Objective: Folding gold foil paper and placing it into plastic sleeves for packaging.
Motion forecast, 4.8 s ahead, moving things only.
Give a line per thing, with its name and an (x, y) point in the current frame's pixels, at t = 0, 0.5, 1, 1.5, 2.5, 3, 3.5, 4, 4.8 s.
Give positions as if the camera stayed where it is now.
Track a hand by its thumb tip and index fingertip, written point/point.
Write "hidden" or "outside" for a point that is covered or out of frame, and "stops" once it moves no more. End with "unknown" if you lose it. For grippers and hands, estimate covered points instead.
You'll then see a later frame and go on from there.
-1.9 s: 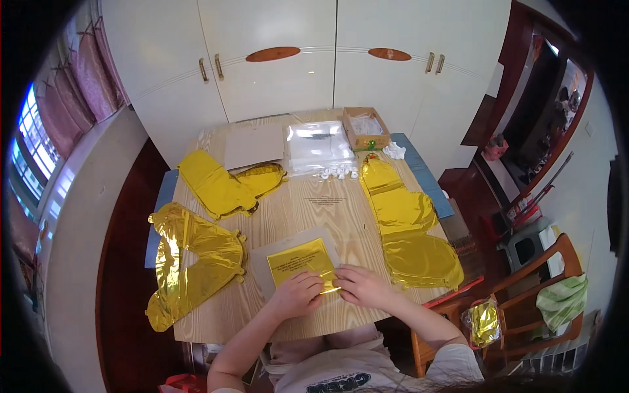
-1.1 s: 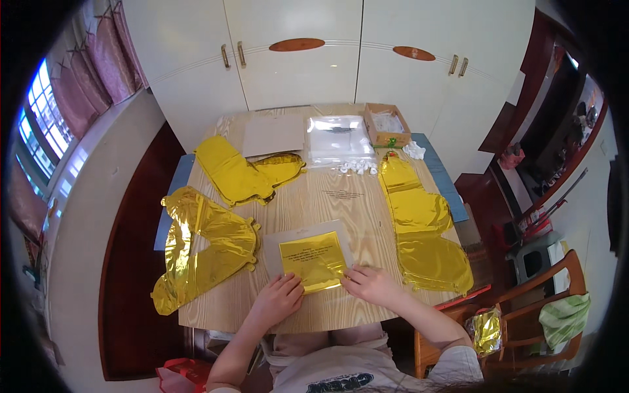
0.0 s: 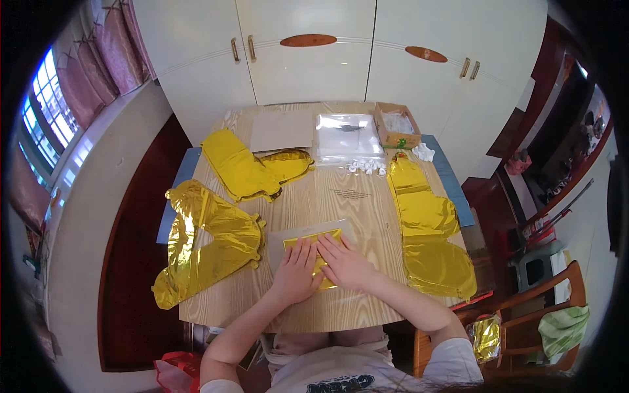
clear plastic sleeve with card and folded gold foil: (313, 257) (314, 258) (320, 267) (323, 274) (323, 274) (323, 274) (324, 276) (323, 286) (322, 283)
left hand: (321, 273)/(312, 244) (317, 286)/(297, 243) (315, 298)/(294, 249) (281, 297)/(280, 275) (279, 315)/(283, 308) (285, 331)/(280, 309) (292, 333)/(289, 312) (287, 329)/(288, 325) (286, 320)/(285, 320)
right hand: (324, 269)/(320, 243) (319, 277)/(322, 240) (327, 292)/(331, 252) (321, 321)/(316, 310) (295, 328)/(296, 323) (446, 297)/(443, 301) (372, 330)/(370, 301) (367, 329)/(368, 310) (368, 309)/(371, 308)

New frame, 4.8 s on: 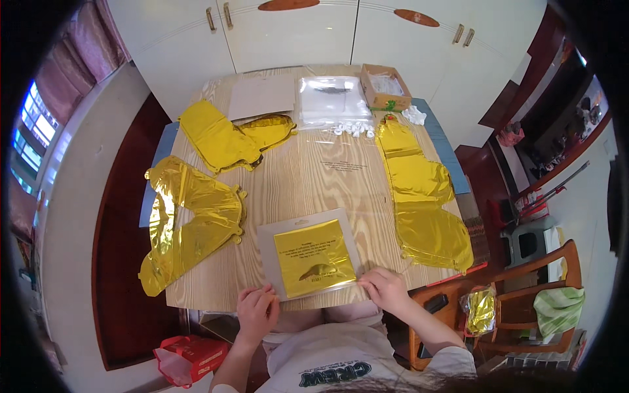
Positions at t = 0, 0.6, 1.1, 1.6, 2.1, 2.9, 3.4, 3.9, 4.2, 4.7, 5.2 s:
clear plastic sleeve with card and folded gold foil: (311, 255) (312, 256) (310, 256) (310, 253) (311, 252) (318, 238) (316, 245) (312, 258) (285, 230) (256, 235) (300, 241)
left hand: (275, 297)/(273, 298) (277, 296)/(274, 297) (273, 294)/(270, 291) (359, 305)/(350, 277) (289, 300)/(269, 276) (277, 254)/(278, 246) (269, 260)/(266, 246) (267, 270)/(259, 251) (247, 252)/(245, 242) (206, 239)/(207, 230) (258, 257)/(256, 244)
right hand: (361, 283)/(364, 281) (359, 276)/(363, 273) (361, 269)/(367, 267) (363, 267)/(368, 264) (365, 267)/(368, 264) (361, 255)/(370, 237) (362, 259)/(371, 244) (357, 274)/(366, 248) (371, 274)/(378, 253) (413, 228)/(415, 224) (343, 257)/(349, 216)

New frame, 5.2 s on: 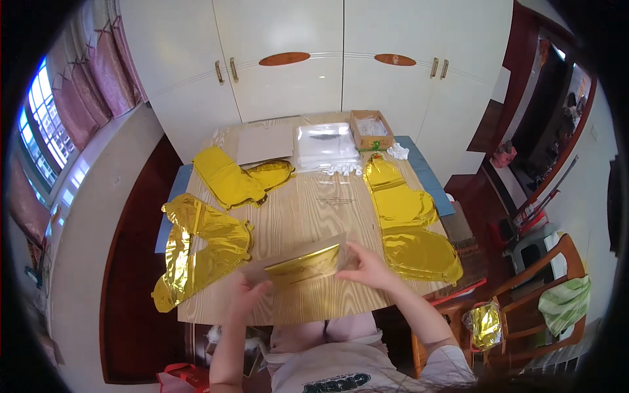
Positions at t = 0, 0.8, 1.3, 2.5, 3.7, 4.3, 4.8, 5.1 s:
clear plastic sleeve with card and folded gold foil: (300, 265) (306, 276) (306, 277) (301, 279) stops
bunch of white plastic strips: hidden hidden hidden (220, 338) (221, 339) (188, 329) (219, 339) (238, 343)
left hand: (264, 279)/(262, 268) (331, 279)/(330, 256) (337, 281)/(342, 260) (243, 369)/(240, 372) (215, 345)/(215, 344) (205, 302)/(205, 297) (248, 307)/(245, 306) (260, 327)/(256, 326)
right hand: (335, 274)/(340, 240) (343, 300)/(347, 273) (344, 307)/(343, 297) (313, 328)/(305, 294) (305, 382)/(286, 380) (327, 376)/(313, 379) (317, 361)/(303, 358) (310, 358)/(300, 354)

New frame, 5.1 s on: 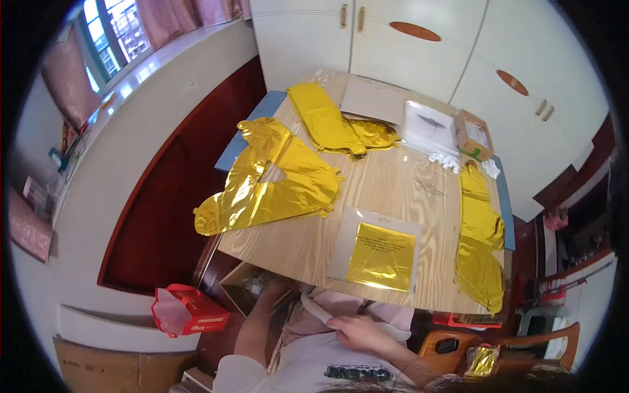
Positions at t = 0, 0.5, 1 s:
clear plastic sleeve with card and folded gold foil: (376, 253) (376, 253) (379, 290)
left hand: (290, 279)/(285, 276) (330, 315)/(332, 293) (342, 310)/(358, 299)
right hand: (339, 334)/(330, 325) outside/(435, 383) (409, 309)/(424, 277)

